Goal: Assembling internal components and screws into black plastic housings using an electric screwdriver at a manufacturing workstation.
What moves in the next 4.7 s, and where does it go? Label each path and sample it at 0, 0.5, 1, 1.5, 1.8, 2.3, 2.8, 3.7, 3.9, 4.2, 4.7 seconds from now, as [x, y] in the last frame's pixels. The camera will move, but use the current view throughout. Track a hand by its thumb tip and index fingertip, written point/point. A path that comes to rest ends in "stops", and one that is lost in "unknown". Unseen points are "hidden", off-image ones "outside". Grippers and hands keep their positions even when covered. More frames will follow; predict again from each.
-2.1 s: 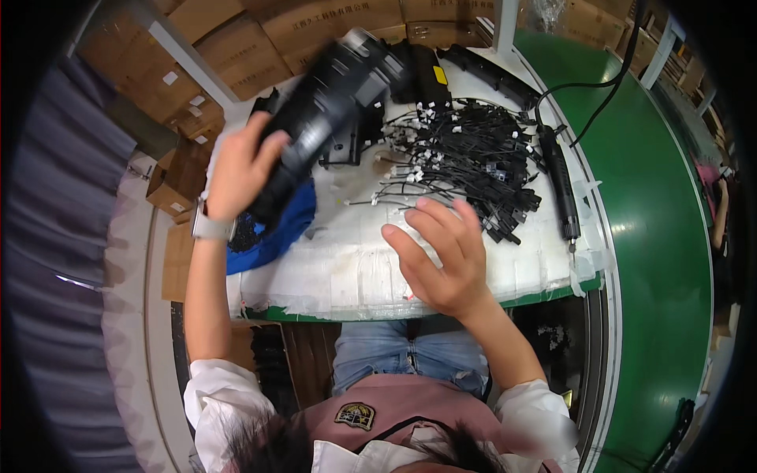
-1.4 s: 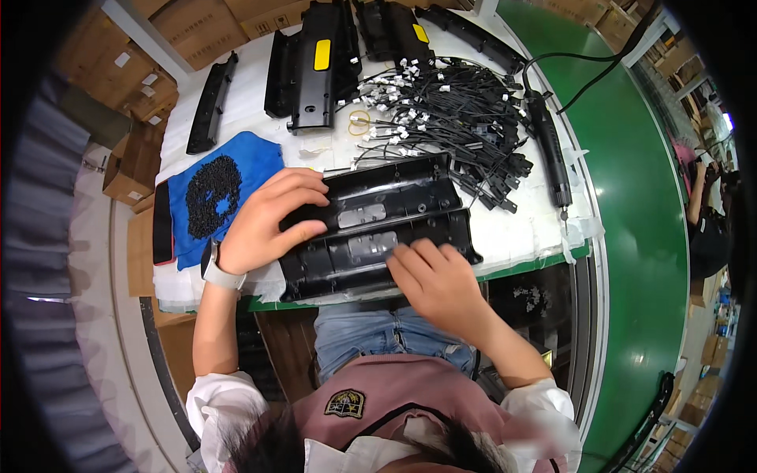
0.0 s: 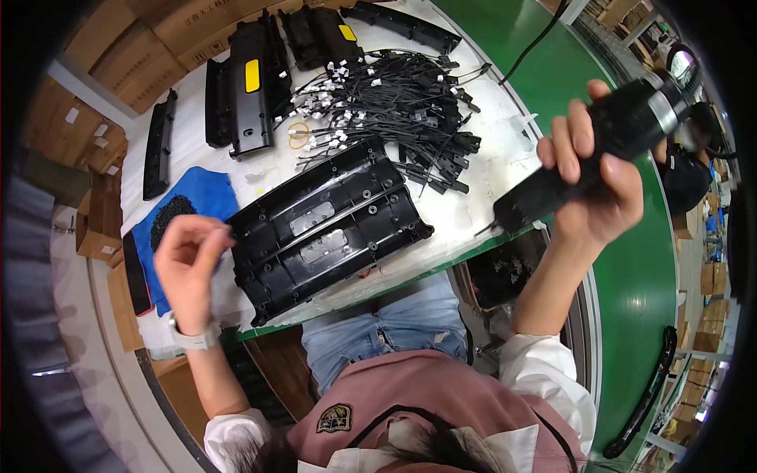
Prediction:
black electric screwdriver: [591, 151] [556, 239] [517, 259] [520, 230] [544, 233] [580, 263] [569, 270] [362, 210] [302, 208] [281, 210] [257, 214]
black cable with switch and white connector: hidden hidden hidden hidden hidden hidden [391, 69] [327, 213] stops
small black screw: hidden [390, 247] [380, 251] [393, 260] [401, 265] hidden hidden hidden hidden hidden hidden
left hand: [219, 230]/[215, 230] [373, 251]/[372, 232] [366, 259]/[361, 237] [192, 238]/[182, 233] [235, 178]/[235, 168] [406, 139]/[406, 127] [406, 61]/[402, 55] [317, 221]/[309, 215] stops
right hand: [615, 160]/[585, 77] [653, 258]/[647, 196] [619, 288]/[617, 208] [624, 218]/[606, 157] [621, 236]/[609, 178] [616, 274]/[615, 225] [619, 279]/[618, 232] [447, 270]/[435, 137] [349, 271]/[331, 165] [312, 267]/[303, 171] [258, 254]/[282, 184]

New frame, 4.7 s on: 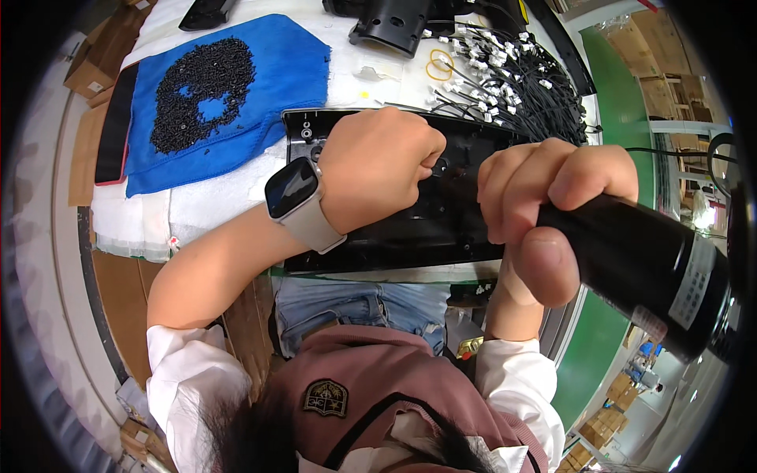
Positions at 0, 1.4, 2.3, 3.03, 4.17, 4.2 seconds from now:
black electric screwdriver: [597, 239] [632, 234] [615, 220] [605, 208] [596, 223] [596, 224]
black cable with switch and white connector: [438, 169] hidden hidden hidden [372, 168] [372, 168]
small black screw: hidden [414, 154] [404, 168] [397, 172] hidden hidden
left hand: [415, 167]/[410, 163] [391, 151]/[402, 123] [395, 175]/[406, 151] [391, 181]/[396, 161] [216, 78]/[210, 78] [219, 76]/[212, 77]
right hand: [519, 259]/[570, 185] [703, 324]/[722, 237] [689, 286]/[701, 201] [692, 231]/[682, 154] [607, 242]/[611, 143] [606, 243]/[610, 143]

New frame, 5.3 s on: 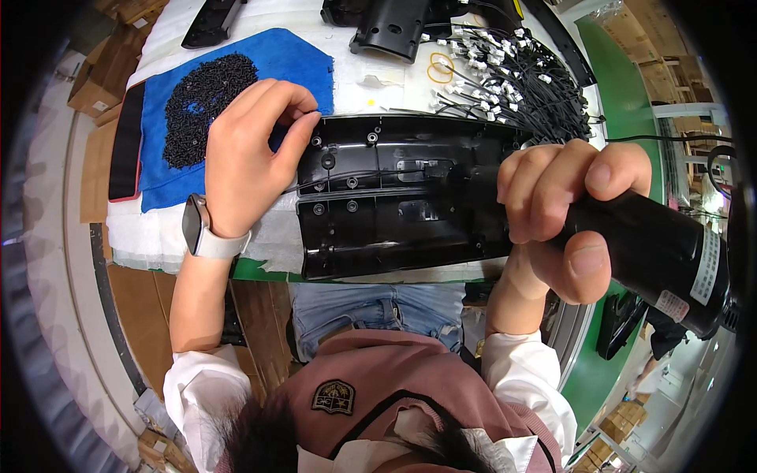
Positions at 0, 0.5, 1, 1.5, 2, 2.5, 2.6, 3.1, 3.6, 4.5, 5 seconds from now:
black electric screwdriver: [597, 231] [589, 229] [592, 232] [623, 250] [623, 290] [627, 343] [631, 344] [620, 325] [618, 316] [616, 309] [613, 308]
black cable with switch and white connector: hidden hidden hidden hidden hidden hidden hidden hidden hidden [564, 70] [461, 48]
small black screw: hidden hidden hidden hidden [456, 253] [474, 267] [480, 272] hidden hidden hidden hidden
left hand: [310, 115]/[304, 109] [315, 117]/[306, 111] [314, 116]/[306, 110] [360, 160]/[354, 153] [443, 252]/[445, 242] [463, 274]/[463, 261] [473, 278]/[471, 265] [554, 140]/[571, 127] [554, 66]/[562, 62] [568, 75]/[554, 70] [441, 13]/[428, 6]
right hand: [581, 257]/[608, 154] [585, 287]/[619, 180] [519, 254]/[557, 174] [660, 319]/[677, 230] [672, 344]/[683, 286] [635, 394]/[655, 354] [639, 390]/[656, 352] [651, 345]/[661, 314] [646, 333]/[649, 306] [636, 322]/[640, 291] [638, 322]/[642, 287]

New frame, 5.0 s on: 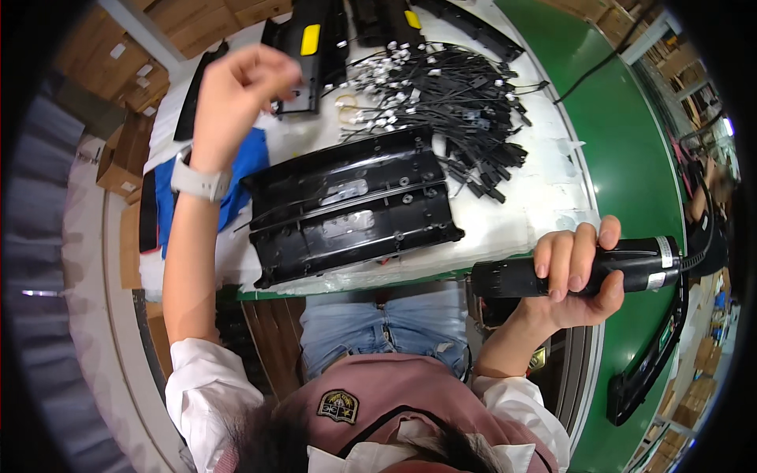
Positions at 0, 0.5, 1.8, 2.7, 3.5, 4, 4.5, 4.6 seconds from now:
black electric screwdriver: [577, 272] [525, 296] [392, 201] [318, 172] [319, 187] [294, 182] stops
black cable with switch and white connector: [325, 88] [302, 151] [344, 225] [336, 232] stops
left hand: [293, 72]/[288, 70] [281, 163]/[278, 154] [336, 232]/[329, 228] [336, 240]/[321, 234] [340, 236]/[331, 230] [336, 238]/[327, 232] stops
right hand: [622, 279]/[611, 232] [584, 328]/[576, 254] [461, 245]/[427, 108] [347, 201]/[312, 105] [358, 201]/[296, 110] [297, 183]/[281, 106] [282, 180]/[270, 112] [284, 185]/[269, 113]

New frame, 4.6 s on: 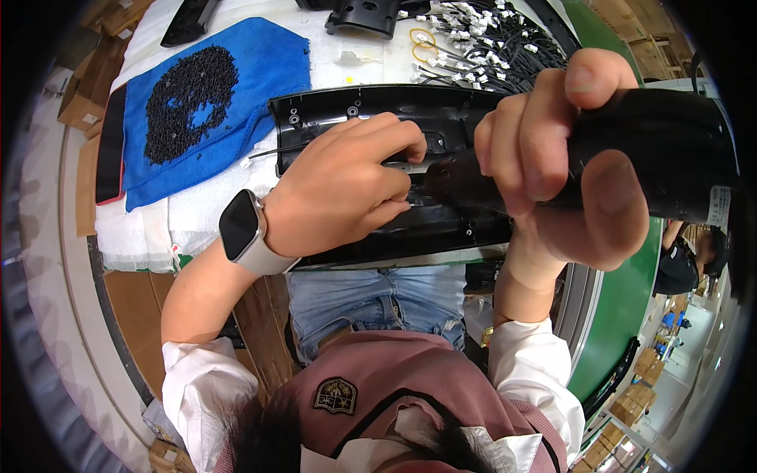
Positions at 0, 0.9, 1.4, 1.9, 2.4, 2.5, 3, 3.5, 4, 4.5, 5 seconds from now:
black electric screwdriver: [591, 163] [612, 177] [651, 200] [672, 215] [658, 141] [632, 136] [618, 174] [615, 175] [619, 183] [607, 183] [571, 168]
small black screw: hidden hidden hidden hidden hidden hidden [204, 90] [238, 76] [405, 153] [414, 161] hidden
left hand: [398, 203]/[382, 197] [381, 178]/[376, 169] [201, 83]/[189, 89] [205, 79]/[198, 84] [209, 86]/[199, 86] [207, 85]/[197, 88] [198, 86]/[191, 85] [230, 85]/[228, 63] [385, 162]/[396, 133] [393, 178]/[403, 142] [360, 185]/[363, 162]
right hand: [622, 179]/[549, 27] [610, 205]/[577, 99] [676, 244]/[655, 121] [699, 256]/[668, 128] unknown

